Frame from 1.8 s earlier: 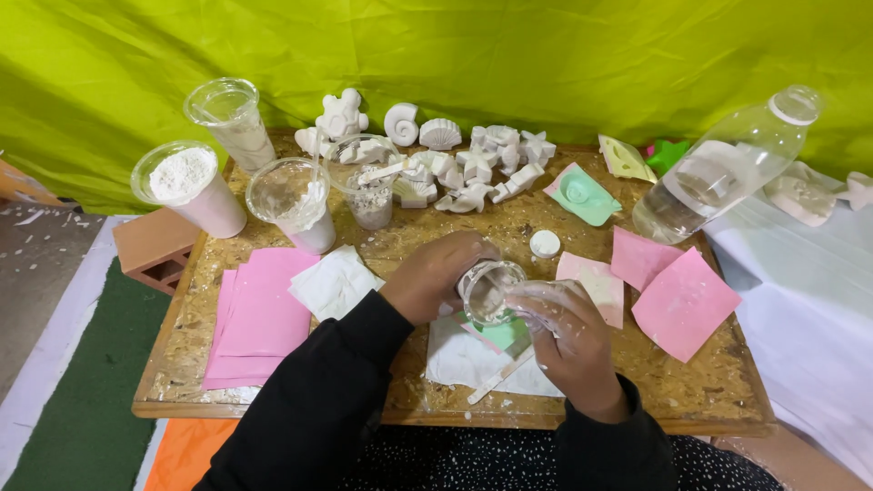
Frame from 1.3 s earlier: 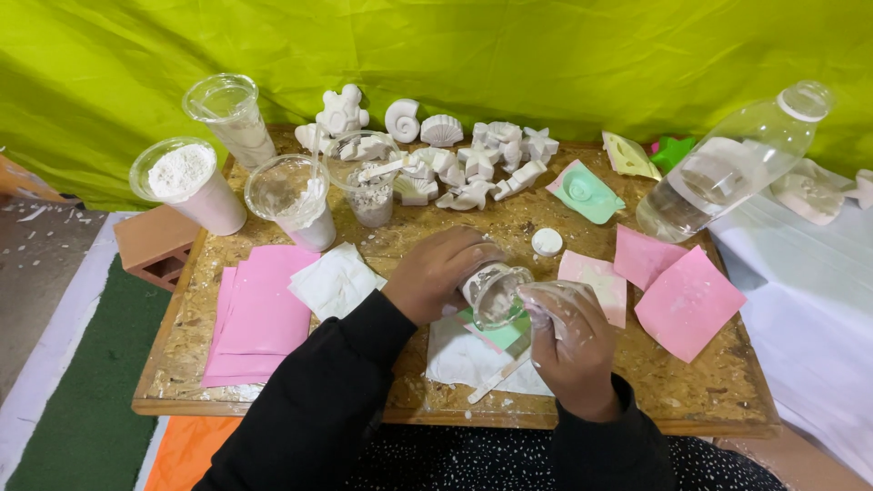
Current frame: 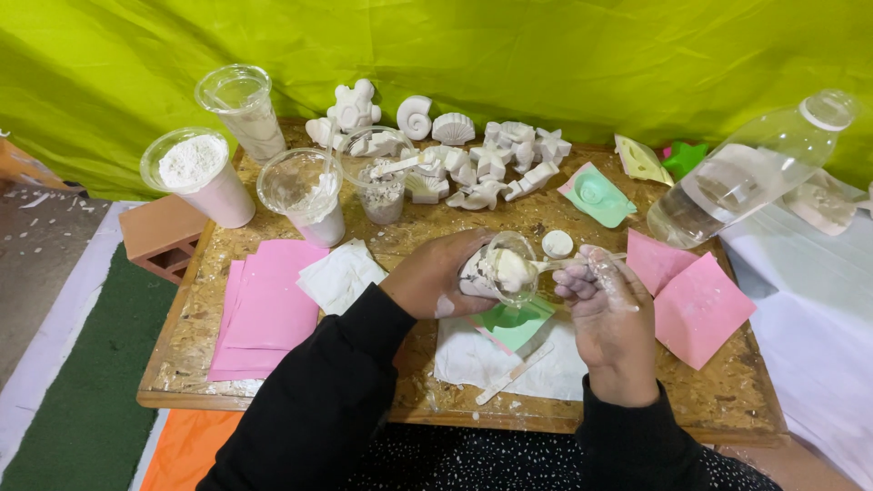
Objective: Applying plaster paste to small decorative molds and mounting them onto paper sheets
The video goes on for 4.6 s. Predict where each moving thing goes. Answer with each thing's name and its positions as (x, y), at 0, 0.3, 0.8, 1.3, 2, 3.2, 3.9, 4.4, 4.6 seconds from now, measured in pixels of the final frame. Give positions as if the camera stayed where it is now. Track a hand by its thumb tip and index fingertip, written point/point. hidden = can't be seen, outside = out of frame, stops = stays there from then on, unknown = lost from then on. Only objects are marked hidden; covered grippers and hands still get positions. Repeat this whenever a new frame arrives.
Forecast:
small clear plastic cup of plaster paste: (498, 270) (478, 245) (474, 239) (476, 239) (482, 247) (482, 251) (487, 269) (486, 286) (491, 293)
clear plastic spoon: (557, 265) (592, 278) (562, 291) (554, 295) (541, 293) (536, 330) (611, 330) (519, 327) (525, 326)
left hand: (497, 305)/(505, 243) (488, 282)/(490, 242) (490, 272)/(489, 251) (494, 269)/(491, 254) (493, 288)/(494, 255) (493, 290)/(502, 259) (485, 313)/(501, 238) (489, 292)/(502, 242) (503, 284)/(508, 251)
right hand: (598, 257)/(586, 248) (641, 269)/(636, 263) (609, 280)/(598, 276) (592, 285)/(581, 286) (563, 287)/(549, 284) (546, 341)/(527, 325) (667, 360)/(655, 352) (530, 349)/(502, 341) (511, 339)/(508, 334)

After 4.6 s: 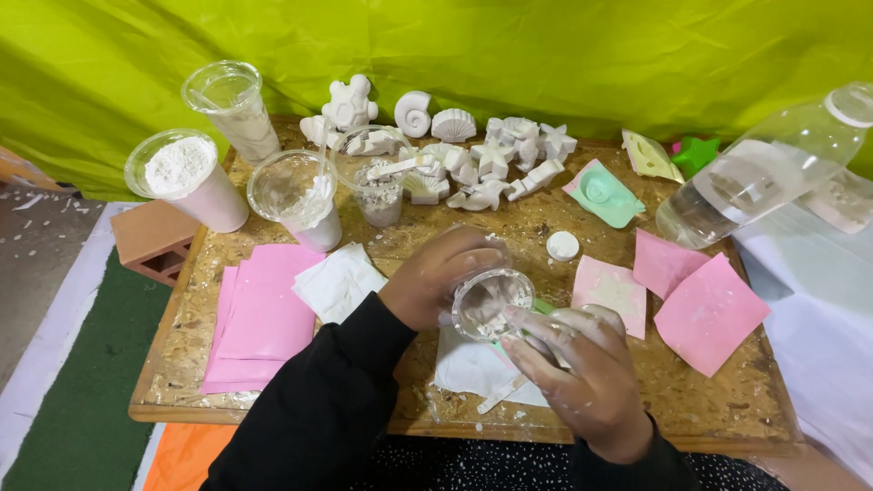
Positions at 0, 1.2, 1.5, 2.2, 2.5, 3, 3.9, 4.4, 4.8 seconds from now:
small clear plastic cup of plaster paste: (491, 301) (507, 312) (507, 298) (515, 298) (515, 300) (484, 246) stops
clear plastic spoon: (527, 338) (540, 344) (556, 334) (553, 313) (560, 303) (581, 294) (558, 327) (548, 332) (537, 338)
left hand: (504, 291)/(508, 257) (507, 292)/(513, 271) (508, 273)/(506, 259) (509, 274)/(525, 268) (490, 267)/(524, 261) (497, 290)/(495, 222) (495, 270)/(491, 236) stops
right hand: (512, 353)/(509, 347) (537, 350)/(508, 340) (556, 344)/(547, 340) (565, 315)/(559, 310) (590, 306)/(587, 303) (624, 308)/(623, 299) (591, 342)/(591, 330) (580, 352)/(563, 342) (558, 361)/(544, 342)

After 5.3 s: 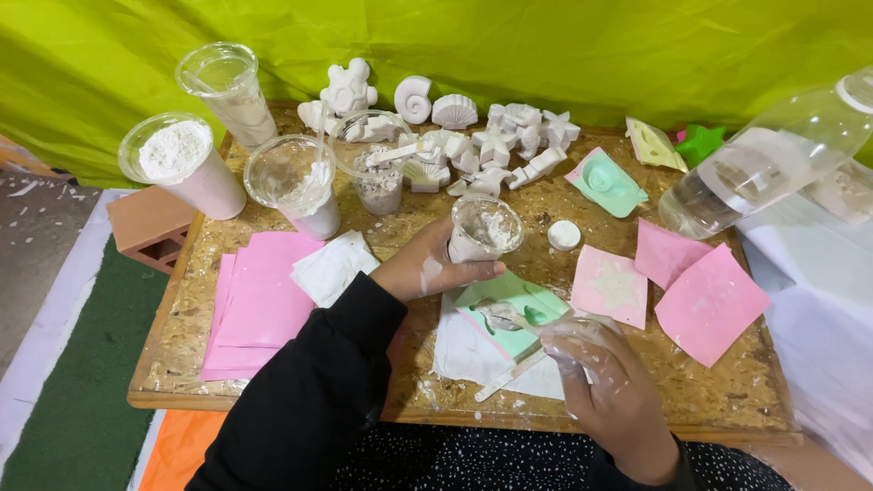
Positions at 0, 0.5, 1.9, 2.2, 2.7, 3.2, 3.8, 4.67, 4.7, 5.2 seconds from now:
small clear plastic cup of plaster paste: (483, 232) (483, 232) (486, 234) (489, 235) (487, 237) (486, 238) (488, 240) (498, 298) (500, 300) (504, 292)
clear plastic spoon: (540, 330) (543, 325) (536, 328) (547, 326) (562, 320) (547, 325) (576, 321) (535, 336) stops
left hand: (501, 267)/(500, 225) (502, 267)/(499, 224) (503, 271)/(500, 227) (505, 272)/(503, 229) (504, 274)/(504, 234) (503, 276)/(506, 238) (504, 280)/(505, 237) (509, 281)/(512, 251) (511, 280)/(513, 252) (507, 271)/(498, 238)
right hand: (566, 353)/(550, 337) (577, 348)/(564, 337) (562, 347)/(544, 336) (579, 343)/(561, 338) (601, 338)/(582, 329) (577, 349)/(565, 336) (616, 340)/(602, 335) (533, 361)/(532, 353) (538, 363)/(538, 353) (521, 357)/(516, 349)

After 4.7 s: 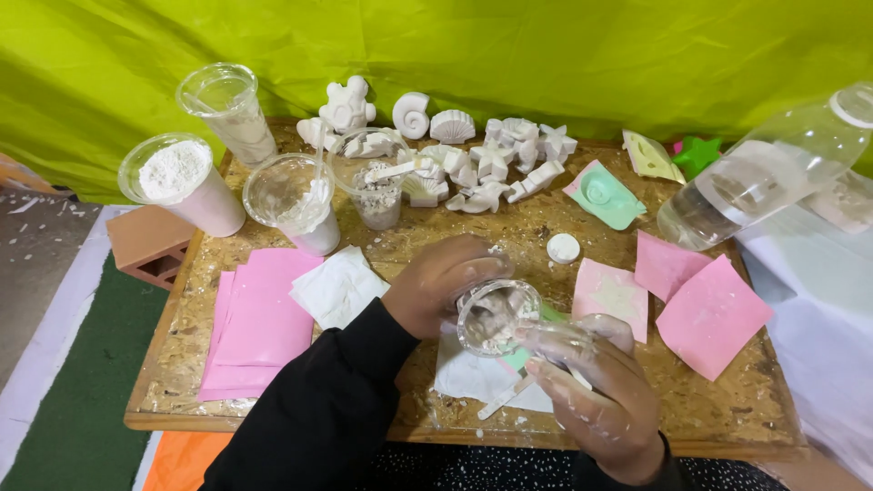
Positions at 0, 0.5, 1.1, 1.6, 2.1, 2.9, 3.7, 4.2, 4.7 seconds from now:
small clear plastic cup of plaster paste: (496, 314) (500, 306) (499, 324) (500, 322) (500, 324) (513, 325) (515, 317) (507, 309) (513, 322)
clear plastic spoon: (535, 353) (532, 350) (540, 353) (556, 349) (560, 350) (565, 336) (575, 323) (566, 327) (552, 352)
left hand: (508, 294)/(509, 266) (503, 285)/(494, 253) (497, 286)/(492, 284) (496, 281)/(493, 275) (498, 281)/(490, 279) (504, 287)/(500, 283) (509, 281)/(516, 266) (497, 272)/(496, 251) (506, 281)/(507, 266)
right hand: (535, 379)/(535, 369) (518, 374)/(512, 365) (533, 372)/(522, 362) (564, 357)/(555, 362) (577, 361)/(574, 366) (580, 354)/(586, 343) (620, 340)/(628, 333) (601, 337)/(604, 332) (554, 360)/(556, 348)

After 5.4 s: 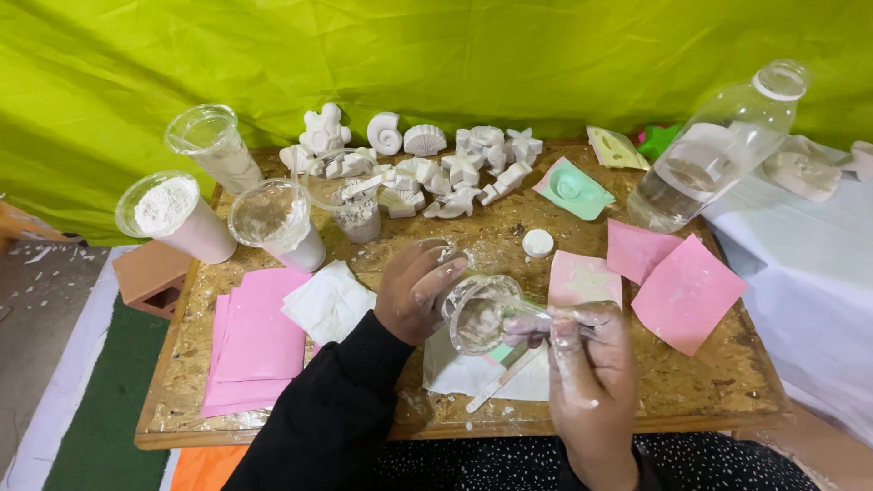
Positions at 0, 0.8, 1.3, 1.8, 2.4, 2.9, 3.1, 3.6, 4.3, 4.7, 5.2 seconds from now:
small clear plastic cup of plaster paste: (480, 311) (489, 294) (445, 229) (452, 243) (452, 240) (454, 242) stops
clear plastic spoon: (535, 316) (530, 319) (597, 309) (549, 323) (526, 313) (510, 327) (504, 328) (507, 314) (511, 322) (525, 321) (528, 325)
left hand: (464, 286)/(460, 261) (485, 296)/(464, 253) (465, 266)/(450, 226) (465, 277)/(464, 231) (467, 278)/(461, 241) (469, 279)/(467, 233) (471, 280)/(469, 229) (473, 281)/(468, 239) (472, 281)/(468, 240) (470, 283)/(470, 233) (471, 283)/(470, 231)
right hand: (562, 324)/(555, 304) (555, 348)/(569, 331) (656, 334)/(666, 320) (591, 336)/(575, 329) (549, 319)/(541, 297) (527, 341)/(521, 324) (522, 339)/(506, 321) (528, 327)/(516, 311) (527, 327)/(517, 315) (544, 331)/(531, 317) (543, 333)/(530, 317)

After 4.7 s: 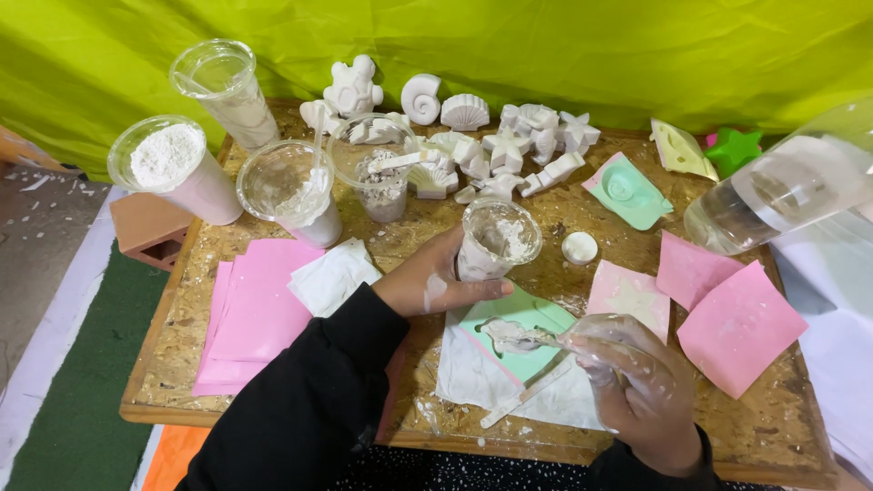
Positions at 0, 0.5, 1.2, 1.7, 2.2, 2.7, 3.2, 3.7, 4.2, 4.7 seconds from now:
small clear plastic cup of plaster paste: (498, 240) (498, 240) (498, 243) (499, 243) (499, 243) (498, 243) (499, 243) (500, 245) (507, 272) (514, 321)
clear plastic spoon: (567, 345) (569, 350) (598, 345) (578, 351) (595, 355) (591, 345) (572, 343) (557, 354) (631, 343) (550, 364)
left hand: (506, 289)/(509, 228) (507, 290)/(509, 227) (505, 293)/(508, 237) (505, 292)/(509, 230) (506, 294)/(508, 234) (506, 291)/(509, 230) (508, 293)/(508, 237) (507, 297)/(509, 235) (492, 311)/(501, 232) (495, 308)/(525, 272)
right hand: (590, 361)/(574, 341) (585, 361)/(573, 341) (621, 373)/(618, 353) (589, 365)/(579, 348) (613, 374)/(609, 359) (608, 359)/(594, 344) (595, 363)/(597, 348) (582, 372)/(569, 356) (694, 375)/(733, 373) (527, 383)/(528, 382)

